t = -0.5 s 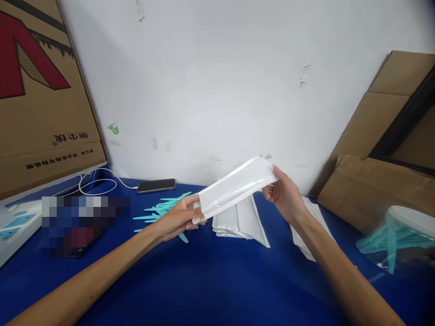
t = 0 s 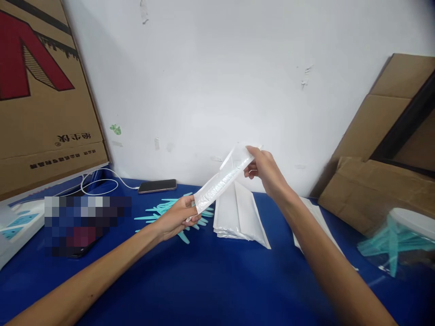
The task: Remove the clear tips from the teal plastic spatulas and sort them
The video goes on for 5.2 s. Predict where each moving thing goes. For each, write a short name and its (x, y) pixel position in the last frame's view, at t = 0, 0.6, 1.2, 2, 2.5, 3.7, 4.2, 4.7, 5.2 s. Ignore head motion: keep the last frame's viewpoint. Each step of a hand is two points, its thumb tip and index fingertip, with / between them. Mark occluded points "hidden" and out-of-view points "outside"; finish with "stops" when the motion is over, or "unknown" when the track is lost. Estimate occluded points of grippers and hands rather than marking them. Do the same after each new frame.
white bubble mailer: (225, 177) (220, 179) (223, 185) (240, 170) (283, 160) (287, 163) (270, 165) (260, 167) (233, 173)
bunch of teal spatulas: hidden hidden hidden (201, 201) (205, 193) (179, 199) (184, 198) hidden hidden
single teal spatula: hidden hidden hidden hidden (246, 186) (252, 188) (241, 195) (233, 199) hidden
left hand: (208, 213)/(208, 204) (210, 212)/(212, 212) (211, 222)/(211, 221) (207, 202)/(213, 206) (205, 202)/(197, 212) (169, 205)/(176, 196) (172, 209)/(180, 196) (188, 196)/(188, 188) (208, 207)/(205, 201)
right hand: (247, 148)/(245, 163) (234, 143)/(238, 160) (234, 150)/(241, 170) (268, 145)/(265, 149) (310, 142)/(306, 139) (315, 143)/(313, 143) (298, 143)/(296, 142) (287, 141)/(285, 143) (254, 140)/(251, 143)

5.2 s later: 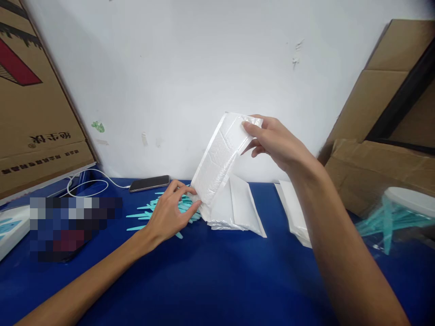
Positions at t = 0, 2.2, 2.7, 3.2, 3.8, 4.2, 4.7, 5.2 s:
white bubble mailer: (220, 163) (307, 208) stops
single teal spatula: hidden (181, 181) (174, 191) hidden hidden hidden hidden hidden
pile of teal spatulas: (166, 211) (166, 211) (166, 211) (166, 211) (166, 211) (166, 211) (177, 207) (169, 222)
left hand: (199, 201)/(196, 194) (173, 180)/(171, 182) (161, 190)/(162, 191) (176, 204)/(177, 191) (165, 197)/(173, 191) (177, 195)/(180, 185) (193, 184)/(191, 194) (189, 206)/(188, 211)
right hand: (241, 125)/(237, 129) (320, 223)/(318, 229) (251, 177)/(249, 185) (247, 188)/(245, 195) (246, 190)/(244, 198) (221, 210)/(216, 198) (170, 259)/(168, 245) (179, 247)/(180, 233)

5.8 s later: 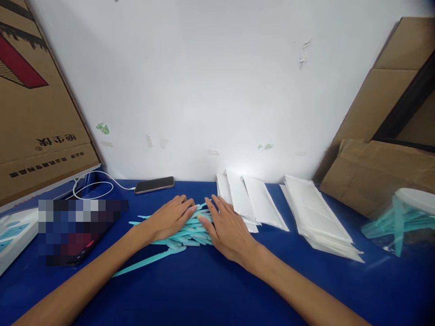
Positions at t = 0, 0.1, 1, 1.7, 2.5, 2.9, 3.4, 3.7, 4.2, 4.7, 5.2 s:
pile of teal spatulas: (181, 230) (181, 228) (179, 225) (174, 219) (175, 219) (171, 222) (162, 223) (165, 223) (164, 222) (164, 230) (164, 230)
left hand: (196, 208)/(195, 213) (194, 212)/(197, 208) (184, 244)/(193, 212) (199, 232)/(197, 209) (203, 232)/(197, 206) (203, 234)/(199, 202) (202, 234)/(199, 202) (203, 235)/(199, 201) (199, 231)/(199, 204) (194, 216)/(197, 198) (176, 192)/(180, 193)
right hand: (201, 217)/(207, 199) (197, 214)/(203, 198) (191, 216)/(195, 209) (198, 206)/(203, 200) (207, 193)/(200, 191) (207, 195)/(204, 194) (199, 196)/(194, 193) (203, 194)/(200, 191) (198, 197)/(199, 191) (197, 199)/(198, 193) (181, 213)/(185, 197)

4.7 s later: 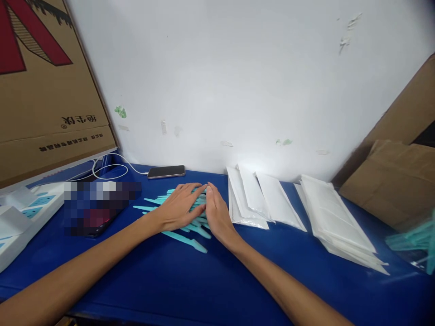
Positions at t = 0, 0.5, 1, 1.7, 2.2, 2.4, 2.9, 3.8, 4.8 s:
white bubble mailer: (279, 201) (279, 201) (279, 201) (279, 201) (283, 197) (287, 178) (252, 213) (234, 179) (231, 174)
left hand: (205, 205)/(208, 187) (188, 180)/(191, 181) (187, 180)/(189, 185) (192, 183)/(197, 186) (200, 189)/(204, 190) (198, 188)/(204, 186) (197, 182)/(199, 174) (197, 177)/(197, 170) (199, 182)/(206, 180)
right hand: (209, 188)/(209, 182) (194, 200)/(197, 185) (175, 240)/(180, 229) (241, 174)/(237, 157) (279, 193)/(274, 179) (293, 177)/(285, 159) (251, 200)/(231, 186) (264, 169)/(258, 170) (242, 177)/(246, 153)

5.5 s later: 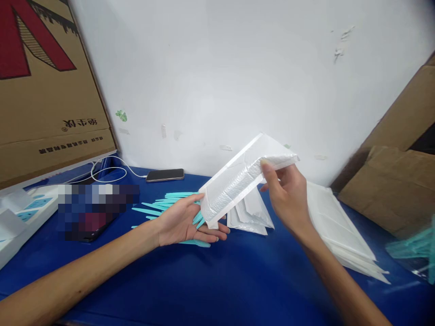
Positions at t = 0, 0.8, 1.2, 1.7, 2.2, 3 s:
white bubble mailer: (245, 175) (249, 173) (256, 170) (254, 175) (256, 177) (336, 177)
bunch of teal spatulas: (199, 218) (199, 217) (204, 206) (206, 211) (209, 211) (200, 192)
left hand: (209, 193)/(226, 214) (213, 210)/(214, 225) (216, 214)/(205, 219) (220, 218)/(209, 226) (223, 228)/(213, 226) (197, 197)/(191, 195)
right hand: (265, 164)/(262, 162) (278, 159)/(274, 154) (286, 156)/(281, 152) (285, 158)/(280, 153) (286, 158)/(280, 155) (373, 174)/(386, 174)

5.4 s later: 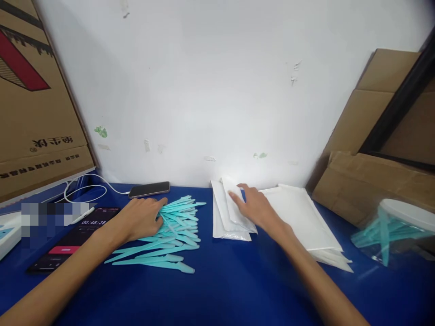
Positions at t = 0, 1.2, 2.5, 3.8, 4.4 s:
white bubble mailer: (238, 204) (228, 213) (218, 188) (199, 185) (203, 173)
right hand: (233, 192)/(239, 187) (243, 199)/(228, 197) (245, 185)/(236, 181) (198, 159)/(193, 132) (201, 143)/(204, 118)

